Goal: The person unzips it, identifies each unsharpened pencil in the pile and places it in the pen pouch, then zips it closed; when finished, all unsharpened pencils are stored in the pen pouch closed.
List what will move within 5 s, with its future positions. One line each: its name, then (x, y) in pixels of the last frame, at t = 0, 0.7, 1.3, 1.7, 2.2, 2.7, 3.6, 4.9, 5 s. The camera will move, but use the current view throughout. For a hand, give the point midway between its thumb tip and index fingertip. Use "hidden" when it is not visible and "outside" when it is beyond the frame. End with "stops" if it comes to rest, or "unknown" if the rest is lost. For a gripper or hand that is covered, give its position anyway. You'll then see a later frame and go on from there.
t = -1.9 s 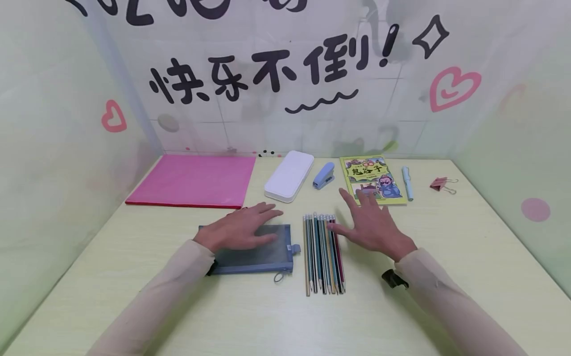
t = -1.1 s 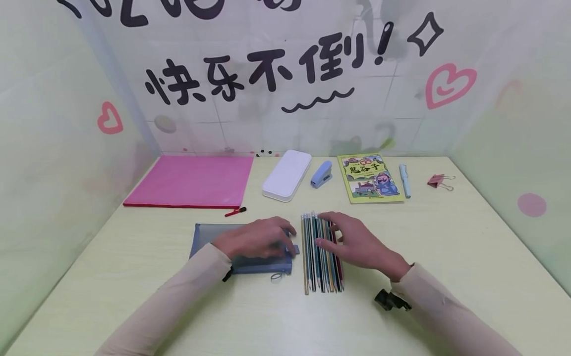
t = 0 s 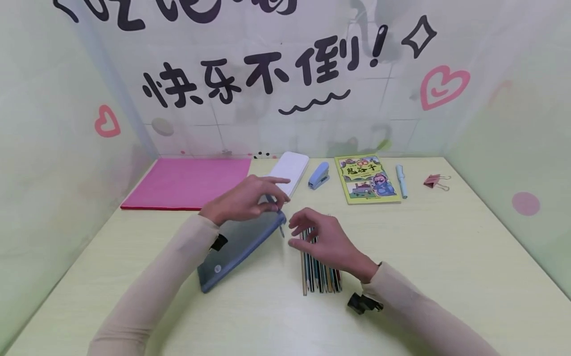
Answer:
blue mesh pen pouch: (241, 245) (250, 245) (259, 248) (266, 244) (265, 236) (261, 233) (256, 231) (263, 236) (262, 237)
left hand: (282, 212) (285, 192) (285, 186) (283, 180) (275, 172) (269, 168) (263, 166) (265, 173) (264, 173)
right hand: (292, 233) (288, 201) (288, 195) (289, 195) (287, 205) (286, 229) (288, 270) (281, 251) (279, 241)

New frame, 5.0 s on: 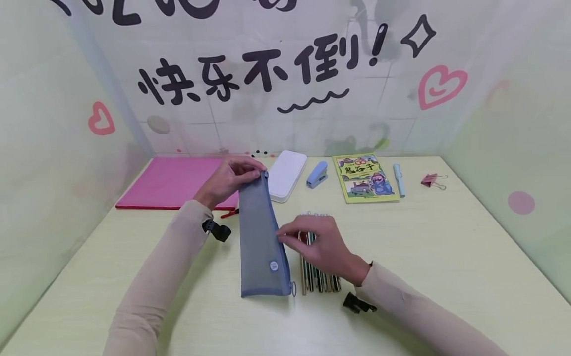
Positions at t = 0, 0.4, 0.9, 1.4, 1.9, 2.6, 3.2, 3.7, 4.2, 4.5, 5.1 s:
tan unsharpened pencil: (302, 257) (302, 257) (302, 257) (302, 257) (302, 257) (302, 257) (302, 257) (304, 255) (301, 255) (301, 256) (299, 246)
left hand: (263, 172) (265, 173) (261, 171) (272, 168) (277, 208) (248, 205) (260, 210) stops
right hand: (279, 241) (273, 219) (275, 221) (277, 215) (283, 214) (293, 228) (293, 230) (298, 243) (294, 249) (296, 248) (293, 236)

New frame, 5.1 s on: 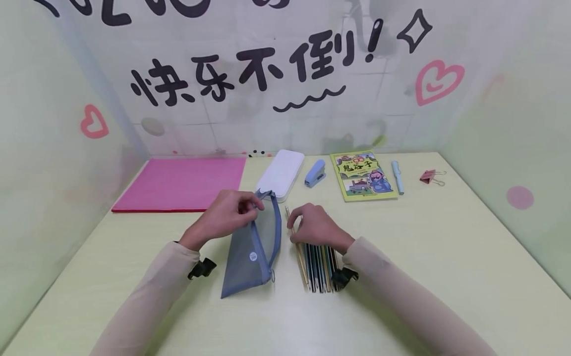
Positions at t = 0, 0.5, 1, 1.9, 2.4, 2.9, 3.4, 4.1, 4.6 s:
blue mesh pen pouch: (252, 244) (256, 244) (257, 242) (263, 243) stops
tan unsharpened pencil: (297, 247) (286, 229) (274, 227) hidden hidden hidden hidden hidden hidden
black striped unsharpened pencil: hidden hidden hidden hidden (311, 258) (311, 258) (311, 258) (308, 257) (302, 235)
green sharpened pencil: hidden (308, 255) (308, 255) (308, 255) (308, 255) (308, 255) (304, 252) (296, 252) (296, 252)
left hand: (258, 213) (264, 212) (264, 206) (272, 207) (268, 206) stops
right hand: (292, 237) (285, 213) (273, 218) (272, 225) (291, 236) (306, 247) (306, 250) (302, 248) (296, 227)

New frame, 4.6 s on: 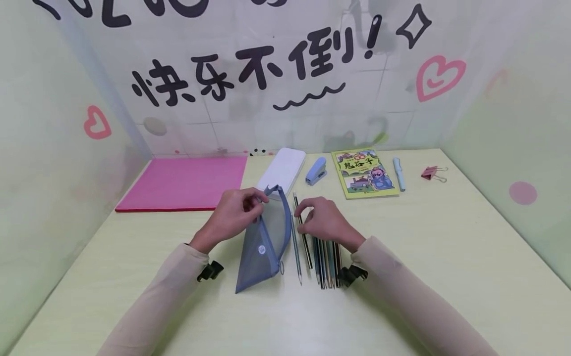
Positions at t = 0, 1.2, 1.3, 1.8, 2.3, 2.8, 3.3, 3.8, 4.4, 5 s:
blue mesh pen pouch: (264, 240) (268, 241) (269, 241) (270, 240) (270, 240) (270, 241) (271, 241) (271, 241) (276, 241) (276, 240)
black striped unsharpened pencil: (302, 232) (277, 228) (277, 229) hidden hidden hidden hidden hidden hidden hidden
black striped unsharpened pencil: hidden hidden hidden (320, 253) (320, 253) (313, 249) (317, 253) (300, 220) (283, 231) hidden
green sharpened pencil: hidden hidden hidden (317, 252) (316, 250) (303, 248) stops
left hand: (265, 206) (268, 204) (270, 205) (268, 205) (267, 205) (268, 206) (270, 207) stops
right hand: (297, 225) (274, 221) (274, 223) (298, 224) (320, 244) (311, 249) (311, 246) (298, 214) (282, 228) (302, 225)

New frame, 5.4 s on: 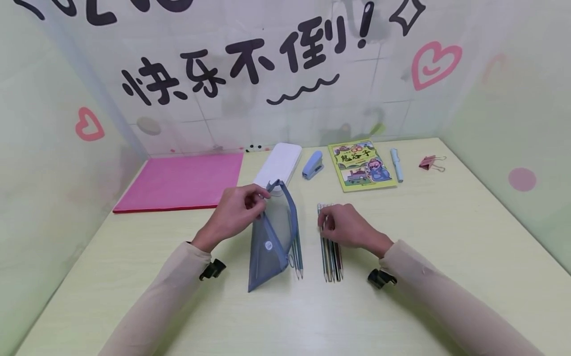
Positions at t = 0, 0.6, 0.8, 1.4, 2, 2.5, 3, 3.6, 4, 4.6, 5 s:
tan unsharpened pencil: (327, 248) (320, 246) (321, 246) (322, 247) (292, 208) (281, 228) hidden hidden hidden hidden hidden
green sharpened pencil: (323, 245) (315, 244) (312, 242) (302, 246) stops
green sharpened pencil: hidden (332, 247) (332, 247) (332, 247) (332, 247) (332, 247) (332, 247) (332, 247) (330, 243) (326, 244) (316, 245)
right hand: (323, 233) (319, 237) (318, 238) (316, 235) (291, 196) (279, 216) (278, 220) (334, 229) (336, 234) (331, 236) (330, 239)

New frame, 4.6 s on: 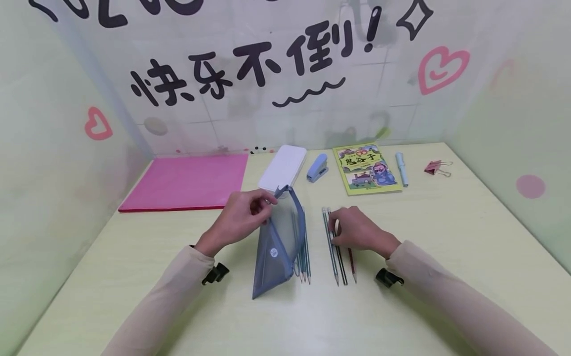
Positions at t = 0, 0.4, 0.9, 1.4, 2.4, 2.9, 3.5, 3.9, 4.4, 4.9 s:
black striped unsharpened pencil: (338, 249) (338, 251) (324, 232) (302, 219) (283, 238) hidden hidden hidden hidden hidden
left hand: (273, 208) (270, 208) (270, 208) (273, 209) (273, 208) (268, 207) (267, 207) (268, 210) (280, 272) (274, 277)
right hand: (335, 239) (334, 241) (319, 223) (300, 207) (281, 226) (294, 255) (292, 266) (290, 265) (285, 259) (284, 244)

